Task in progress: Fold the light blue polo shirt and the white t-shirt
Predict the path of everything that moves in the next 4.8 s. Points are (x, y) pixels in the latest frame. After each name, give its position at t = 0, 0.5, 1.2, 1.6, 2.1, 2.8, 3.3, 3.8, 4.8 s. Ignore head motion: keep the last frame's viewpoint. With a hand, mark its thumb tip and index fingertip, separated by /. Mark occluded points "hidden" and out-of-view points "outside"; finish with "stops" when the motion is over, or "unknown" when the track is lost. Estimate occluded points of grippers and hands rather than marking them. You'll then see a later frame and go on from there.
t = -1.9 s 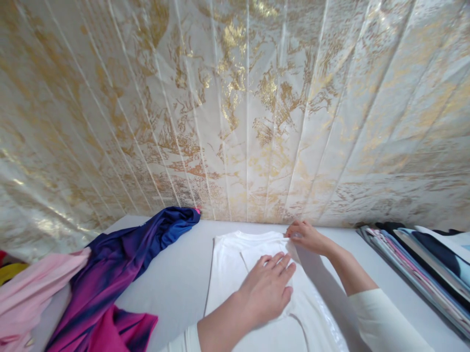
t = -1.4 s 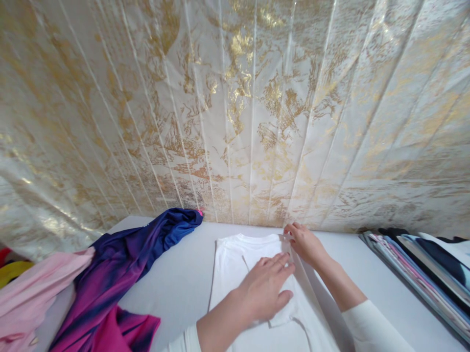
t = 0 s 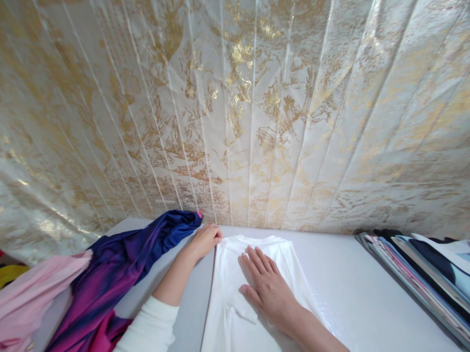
white t-shirt with pink print: (253, 311) (254, 301) (256, 306) (263, 322) (267, 325) (268, 340) (270, 336) (273, 333) (264, 283)
left hand: (217, 240)/(221, 243) (237, 244)/(241, 243) (243, 255)/(249, 253) (291, 286)/(288, 261) (291, 294)/(290, 267) outside unknown
right hand: (242, 287)/(241, 257) (268, 253)/(257, 247) (270, 256)/(275, 237) (291, 246)/(288, 232) (296, 237)/(295, 230) outside unknown

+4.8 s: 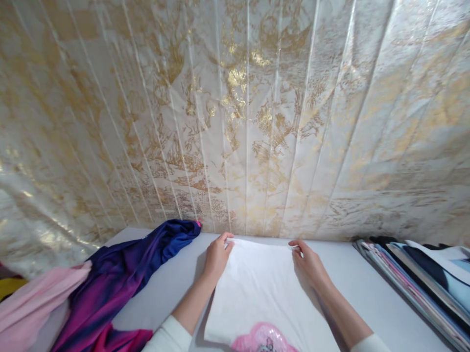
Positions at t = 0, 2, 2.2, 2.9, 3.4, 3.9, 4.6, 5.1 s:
white t-shirt with pink print: (263, 293) (264, 322) (266, 318) (253, 304) (253, 315) (252, 312) (252, 314) (259, 314)
left hand: (230, 243)/(233, 239) outside/(229, 332) outside/(278, 341) outside/(287, 330) (212, 274)/(218, 265) (210, 256)/(210, 262) (214, 266)/(213, 265) (248, 296)/(250, 272)
right hand: (295, 251)/(289, 245) (331, 334)/(313, 328) (332, 335)/(315, 330) (298, 274)/(286, 265) (270, 312)/(270, 283) (271, 313)/(269, 283) (269, 314)/(269, 282) (267, 313)/(267, 281)

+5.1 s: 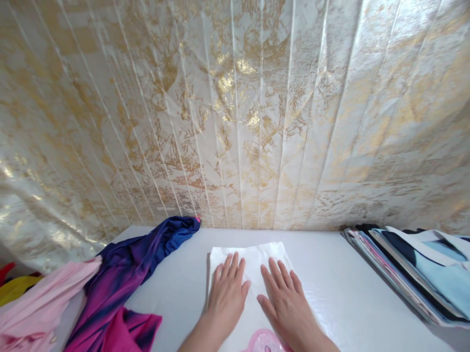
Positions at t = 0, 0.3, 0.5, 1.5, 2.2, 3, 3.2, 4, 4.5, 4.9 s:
white t-shirt with pink print: (253, 295) (254, 296) (253, 294) (256, 282) (261, 287) (254, 288) (253, 289) (251, 284) (253, 287) (251, 282)
left hand: (244, 280)/(245, 260) (242, 274)/(235, 253) (237, 280)/(229, 258) (277, 329)/(275, 289) (252, 291)/(258, 269) (228, 237)/(230, 242) (229, 237)/(230, 242) (250, 314)/(251, 282) (218, 302)/(219, 279) (218, 300)/(225, 278)
right hand: (260, 295)/(261, 268) (266, 285)/(274, 261) (269, 283)/(277, 260) (279, 238)/(274, 234) (271, 242)/(269, 244) (271, 241)/(269, 243) (270, 240)/(268, 241) (257, 289)/(256, 265) (237, 300)/(239, 274) (264, 291)/(264, 266)

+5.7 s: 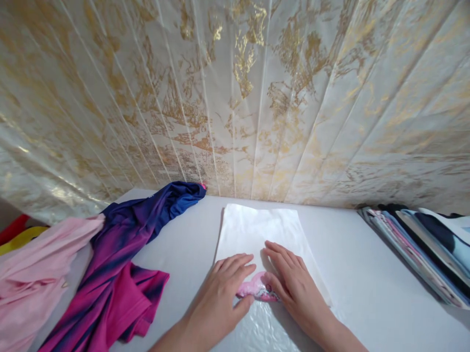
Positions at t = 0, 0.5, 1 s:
left hand: (246, 295)/(260, 270) (243, 281)/(259, 273) (244, 279)/(262, 270)
right hand: (268, 273)/(262, 254) (265, 276)/(260, 254) (253, 287)/(250, 255)

